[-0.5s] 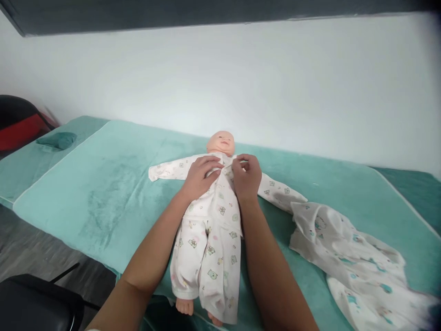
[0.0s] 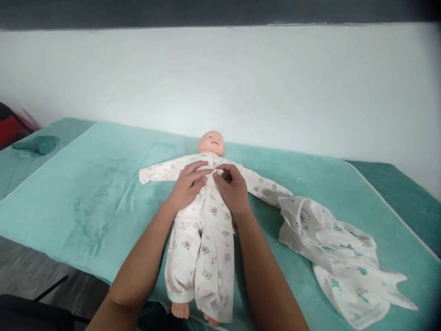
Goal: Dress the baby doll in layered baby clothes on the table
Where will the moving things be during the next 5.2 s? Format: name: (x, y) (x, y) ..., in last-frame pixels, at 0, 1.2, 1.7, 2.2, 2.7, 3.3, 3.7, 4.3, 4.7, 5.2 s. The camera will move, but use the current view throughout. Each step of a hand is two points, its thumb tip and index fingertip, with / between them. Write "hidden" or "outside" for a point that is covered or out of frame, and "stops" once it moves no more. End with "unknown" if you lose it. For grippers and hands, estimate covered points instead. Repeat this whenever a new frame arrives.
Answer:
left hand: (206, 177)/(215, 172) (206, 178)/(212, 178) (208, 188)/(210, 188) (210, 190)/(205, 192) (212, 188)/(204, 182) (177, 170)/(173, 173) (157, 184)/(157, 175) (179, 159)/(182, 157) (176, 163)/(180, 160) (175, 159)/(179, 156)
right hand: (216, 175)/(217, 170) (219, 177)/(215, 171) (214, 186)/(208, 181) (214, 182)/(213, 186) (222, 174)/(219, 179) (231, 170)/(230, 170) (264, 174)/(258, 168) (237, 167)/(236, 165) (181, 162)/(183, 162) (189, 163)/(187, 162)

